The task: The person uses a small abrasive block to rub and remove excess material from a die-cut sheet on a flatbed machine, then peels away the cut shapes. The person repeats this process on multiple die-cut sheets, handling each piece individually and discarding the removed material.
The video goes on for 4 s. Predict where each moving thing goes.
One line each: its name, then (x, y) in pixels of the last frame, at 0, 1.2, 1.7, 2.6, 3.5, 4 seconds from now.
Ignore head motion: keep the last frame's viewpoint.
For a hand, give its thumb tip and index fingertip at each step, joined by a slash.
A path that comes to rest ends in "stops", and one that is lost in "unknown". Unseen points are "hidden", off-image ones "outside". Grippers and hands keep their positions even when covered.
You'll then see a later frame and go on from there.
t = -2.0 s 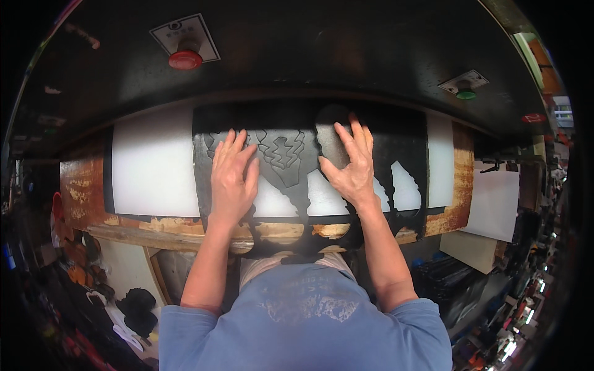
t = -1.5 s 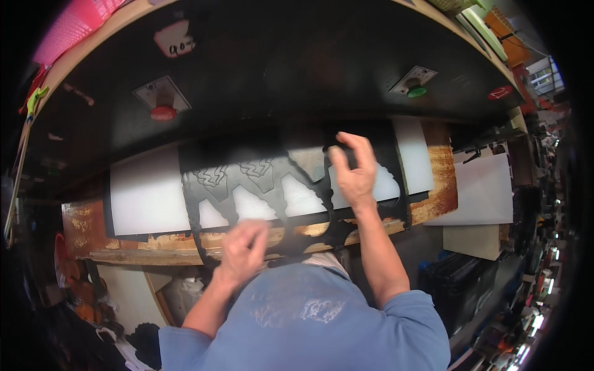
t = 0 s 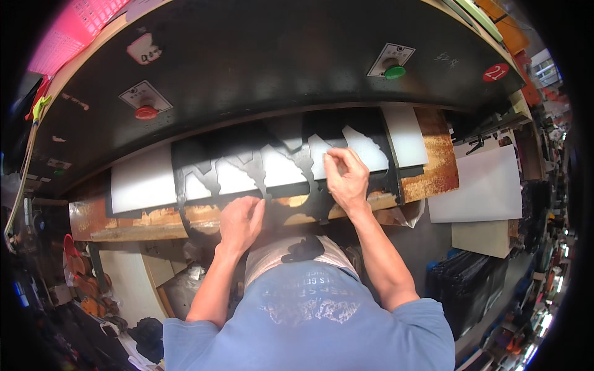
sole-shaped metal cutting die: (288, 132) (316, 139) (323, 144) hidden (292, 162) (350, 148)
black die-cut rubber sheet: (262, 176) (278, 173) (285, 180) (307, 208) (270, 197) (280, 184)
left hand: (260, 201)/(257, 202) (252, 163)/(252, 155) (288, 227)/(290, 221) (297, 220)/(289, 221) (264, 181)/(261, 165) (271, 177)/(271, 161)
right hand: (323, 157)/(327, 151) (312, 157)/(316, 132) (343, 158)/(350, 144) (349, 189)/(350, 189) (281, 175)/(293, 148) (341, 168)/(355, 147)

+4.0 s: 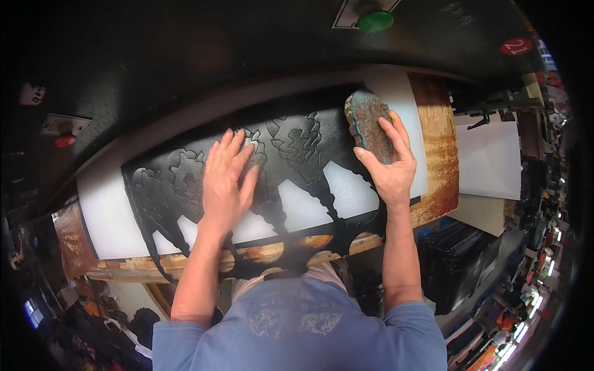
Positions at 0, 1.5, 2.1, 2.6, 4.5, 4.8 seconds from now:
sole-shaped metal cutting die: (368, 125) (331, 137) (345, 141) (346, 139) (345, 135) (344, 135)
left hand: (251, 169)/(249, 147) (221, 179)/(227, 167) (240, 179)/(242, 166) (243, 174)/(245, 163) unknown
right hand: (354, 154)/(374, 122) (344, 183)/(355, 160) (352, 182)/(365, 160) (353, 178)/(367, 154) (341, 170)/(355, 129) (337, 170)/(354, 130)

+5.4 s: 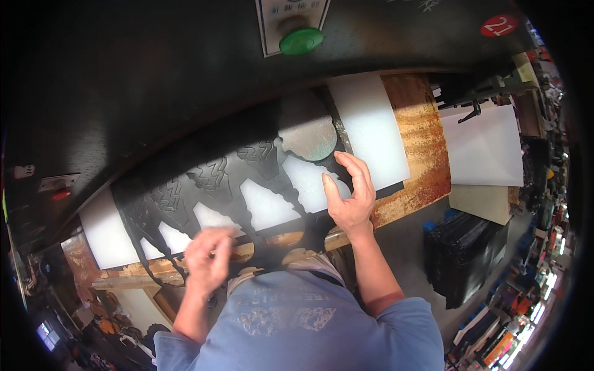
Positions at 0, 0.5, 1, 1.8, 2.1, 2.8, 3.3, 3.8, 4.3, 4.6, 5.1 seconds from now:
sole-shaped metal cutting die: (307, 130) (307, 130) (307, 130) (307, 130) (312, 130) (370, 138) (377, 144) stops
black die-cut rubber sheet: (237, 190) (238, 208) (259, 226) (213, 220) (206, 203) (244, 189) (240, 193) (240, 196) (242, 208) (195, 212) (188, 220)
stack of black rubber sole pieces: hidden hidden hidden hidden hidden (299, 144) (299, 144) (308, 146) (386, 181) (224, 219) (102, 225)
left hand: (228, 236)/(231, 229) (252, 237)/(251, 233) (258, 230)/(254, 224) (269, 239)/(264, 230) (269, 246)/(268, 237) (296, 116)/(289, 99) (305, 100)/(300, 99) (302, 100)/(304, 104) (292, 114)/(287, 96) (248, 173)/(264, 159) (142, 234)/(130, 225)
right hand: (324, 177)/(340, 153) (303, 161)/(308, 165) (332, 198)/(334, 197) (330, 161)/(345, 143) (297, 139)/(322, 106) (361, 157)/(377, 134) (305, 121)/(322, 104) (328, 119)/(331, 106) (439, 181)/(444, 153) (307, 188)/(313, 150) (169, 189)/(153, 178)

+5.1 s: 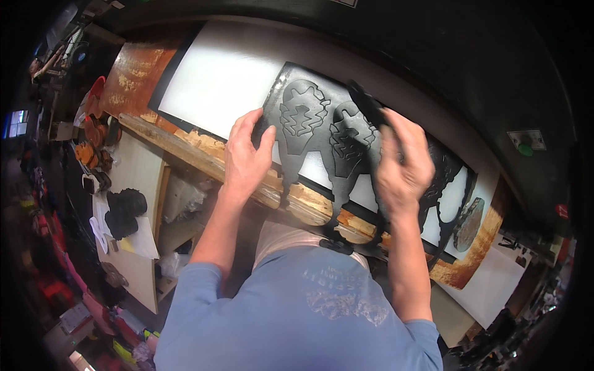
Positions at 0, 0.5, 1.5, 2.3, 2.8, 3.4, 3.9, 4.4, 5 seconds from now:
black die-cut rubber sheet: (348, 162) (357, 154) (350, 159) (339, 168) (363, 176) (363, 176) (363, 176) (367, 170) (370, 178)
stack of black rubber sole pieces: (369, 109) (297, 122) (359, 96) (348, 129) (379, 135) (417, 154) (426, 163) (412, 157) (447, 180)
left hand: (273, 127)/(264, 106) (270, 116)/(276, 114) (308, 124)/(306, 108) (331, 122)/(329, 115) (334, 123)/(328, 105) (369, 158)/(360, 140) (371, 155)/(362, 140) (378, 140)/(383, 145) (387, 155)/(382, 140)
right hand: (382, 134)/(386, 115) (316, 140)/(307, 113) (386, 116)/(377, 101) (346, 155)/(363, 131) (379, 146)/(385, 134) (412, 177)/(422, 158) (410, 184)/(425, 163) (385, 173)/(413, 156) (444, 183)/(436, 186)

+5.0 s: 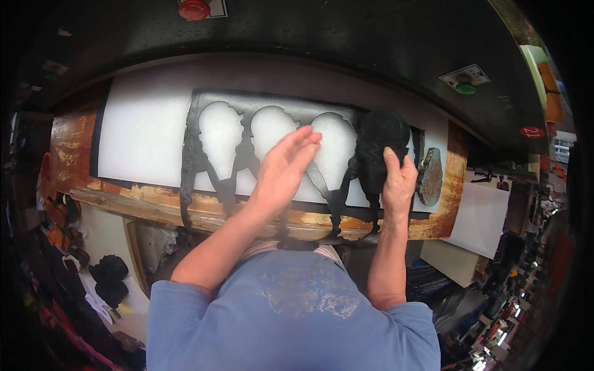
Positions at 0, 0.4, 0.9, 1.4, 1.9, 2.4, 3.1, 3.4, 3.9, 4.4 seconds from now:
black die-cut rubber sheet: (306, 172) (306, 172) (302, 162) (301, 160) (296, 139) stops
stack of black rubber sole pieces: (382, 148) (418, 144) (386, 139) (391, 145) (426, 155) (412, 154) (296, 165) (310, 175) (294, 172) (269, 182)
left hand: (314, 145)/(308, 130) (338, 142)/(332, 141) (361, 143)/(353, 143) (358, 143)/(365, 146) (313, 151)/(318, 140) (308, 133)/(320, 131) (287, 174)/(295, 146) (287, 184)/(302, 165) (276, 181)/(279, 158) (245, 198)/(244, 178)
right hand: (387, 149)/(380, 153) (416, 153)/(414, 147) (381, 157)/(394, 139) (387, 154)/(401, 143) (432, 159)/(423, 156) (412, 170)/(414, 150) (311, 174)/(316, 135) (320, 179)/(320, 155) (314, 168)/(317, 153) (288, 177)/(289, 167)

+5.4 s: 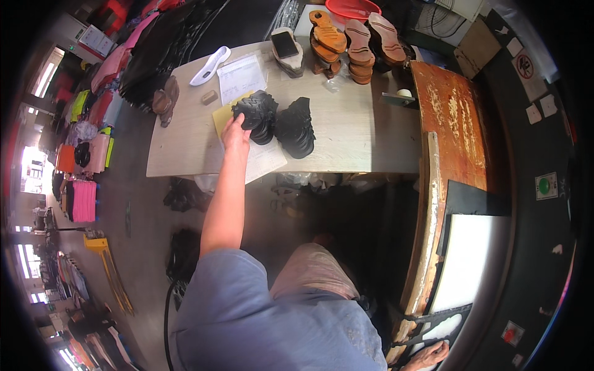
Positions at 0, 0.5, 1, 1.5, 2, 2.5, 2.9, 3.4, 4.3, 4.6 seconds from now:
black die-cut rubber sheet: (432, 334) (432, 334) (411, 346) (404, 335) (392, 343) (358, 352) (316, 369) outside (145, 341) (175, 334)
left hand: (241, 113)/(239, 110) (237, 127)/(232, 123) (431, 312)/(449, 302) (437, 296)/(460, 289) (450, 285)/(449, 281) (430, 343)/(427, 340) outside outside outside (216, 358)/(222, 359)
right hand: (444, 343)/(446, 343) (437, 344)/(441, 343) (429, 352)/(435, 354) outside outside outside outside outside (99, 327)/(104, 322) (145, 334)/(142, 330)

